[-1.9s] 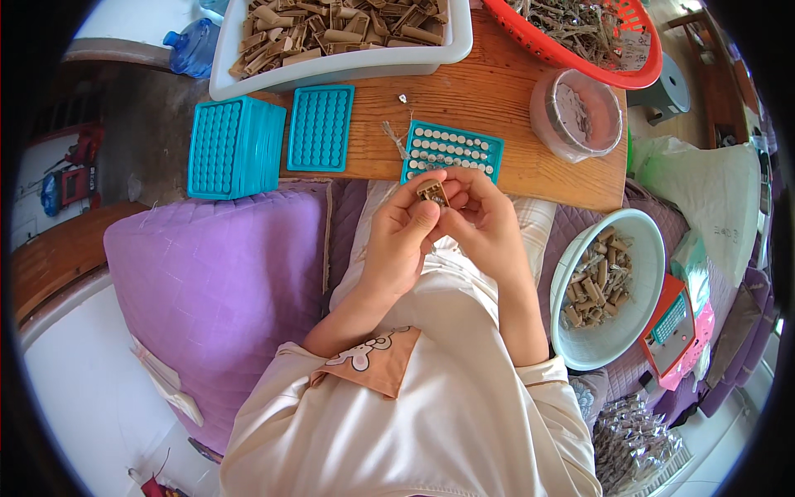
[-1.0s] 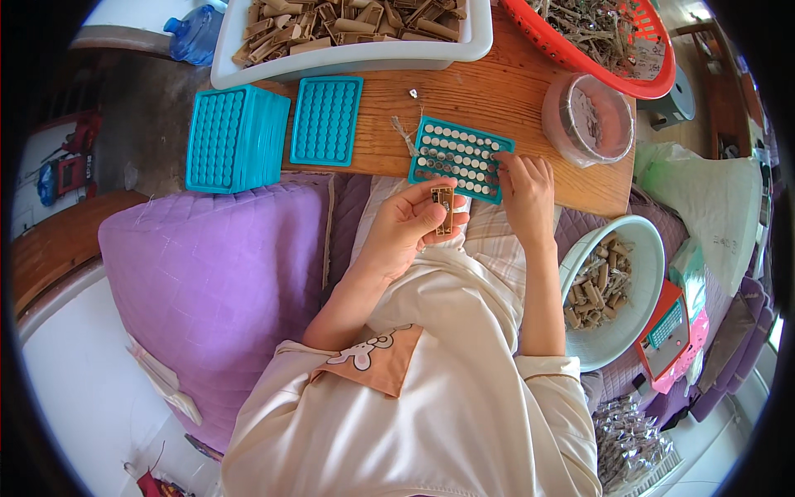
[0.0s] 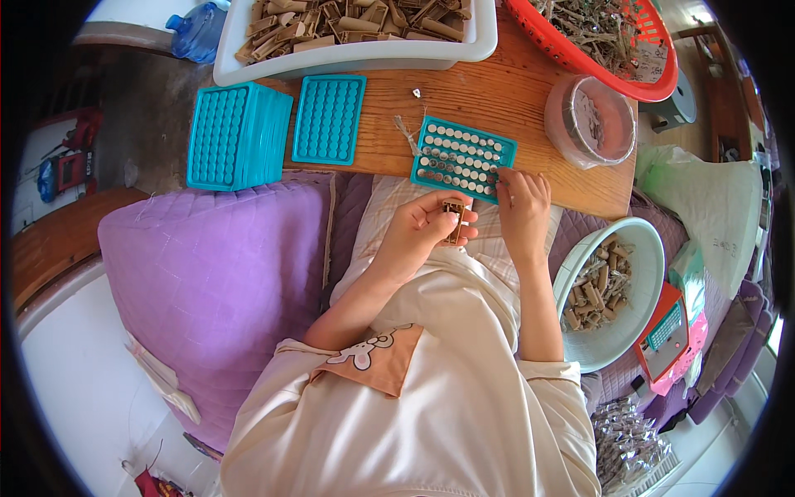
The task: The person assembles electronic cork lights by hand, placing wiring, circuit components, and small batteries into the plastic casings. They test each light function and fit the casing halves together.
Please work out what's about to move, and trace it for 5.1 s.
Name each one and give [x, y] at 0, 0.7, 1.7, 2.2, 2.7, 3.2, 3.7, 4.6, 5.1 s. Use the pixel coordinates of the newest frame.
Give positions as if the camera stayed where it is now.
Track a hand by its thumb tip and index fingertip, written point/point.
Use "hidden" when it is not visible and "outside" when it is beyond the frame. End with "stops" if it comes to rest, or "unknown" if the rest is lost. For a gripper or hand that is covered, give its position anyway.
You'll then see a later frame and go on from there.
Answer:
tan cork casing half with circuit and wire: [452, 222] [467, 234] [464, 223] [469, 213] [470, 220] [460, 238] [443, 235] [418, 188] [433, 211]
tan cork casing cover half: hidden hidden hidden hidden hidden hidden hidden [483, 58] [465, 207]
small silver button batteries: [494, 178] hidden [468, 216] [473, 208] [472, 216] [462, 236] [446, 214] [414, 175] [436, 208]
left hand: [455, 215]/[467, 203] [470, 233]/[481, 212] [463, 229]/[473, 206] [473, 223]/[481, 200] [475, 230]/[482, 208] [459, 251]/[477, 231] [444, 245]/[461, 239] [401, 181]/[414, 154] [433, 230]/[432, 182]
right hand: [507, 185]/[507, 173] [481, 235]/[484, 231] [483, 222]/[488, 213] [485, 218]/[490, 210] [484, 226]/[490, 217] [471, 215]/[467, 176] outside [501, 74]/[511, 61] [463, 232]/[474, 208]

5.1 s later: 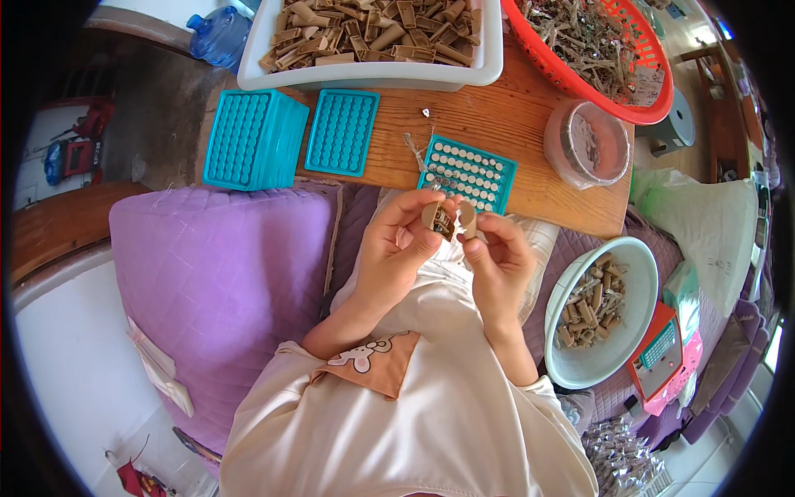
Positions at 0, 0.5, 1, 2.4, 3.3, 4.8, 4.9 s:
tan cork casing half with circuit and wire: [439, 220] [473, 234] [459, 218] [458, 225] [455, 228] [478, 239] [479, 240]
tan cork casing cover half: [467, 220] [476, 245] [467, 221] [466, 226] [462, 229] [485, 241] [486, 243]
small white plastic tab: hidden hidden hidden [594, 139] [561, 165] hidden hidden
left hand: [438, 237]/[439, 194] [482, 257]/[481, 217] [468, 235]/[476, 209] [445, 212]/[465, 197] [434, 209]/[468, 208] [487, 249]/[484, 225] [489, 250]/[487, 226]
right hand: [465, 243]/[476, 221] [458, 249]/[474, 234] [448, 244]/[452, 231] [605, 144]/[602, 130] [567, 162]/[564, 152] [491, 235]/[500, 236] [493, 237]/[502, 238]

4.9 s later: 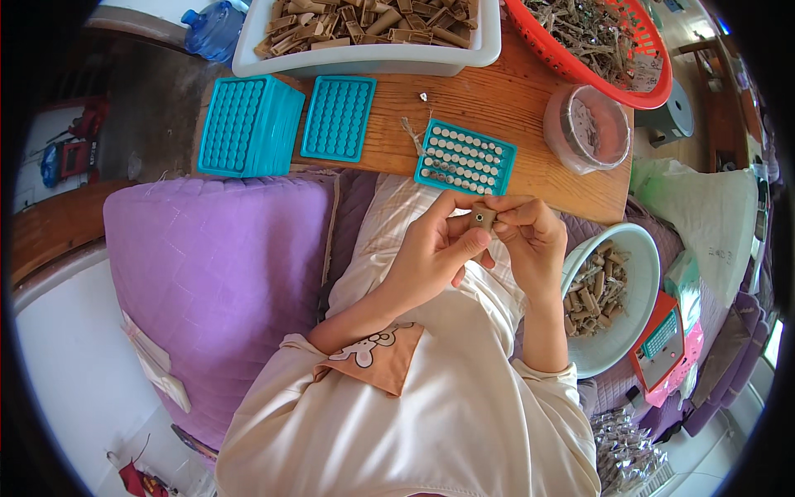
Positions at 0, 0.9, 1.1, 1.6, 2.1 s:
tan cork casing half with circuit and wire: [479, 222] [482, 220] [503, 241] [506, 250] [508, 258]
tan cork casing cover half: [487, 225] [490, 223] [506, 248] [508, 256] [510, 264]
small white plastic tab: hidden [499, 209] [503, 215] [513, 230] [523, 245]
left hand: [490, 231]/[487, 208] [488, 223]/[491, 205] [509, 263]/[508, 219] [507, 263]/[531, 258] [511, 292]/[499, 244]
right hand: [494, 219]/[503, 220] [505, 213]/[506, 216] [525, 258]/[550, 234] [529, 267]/[539, 241] [522, 272]/[529, 249]

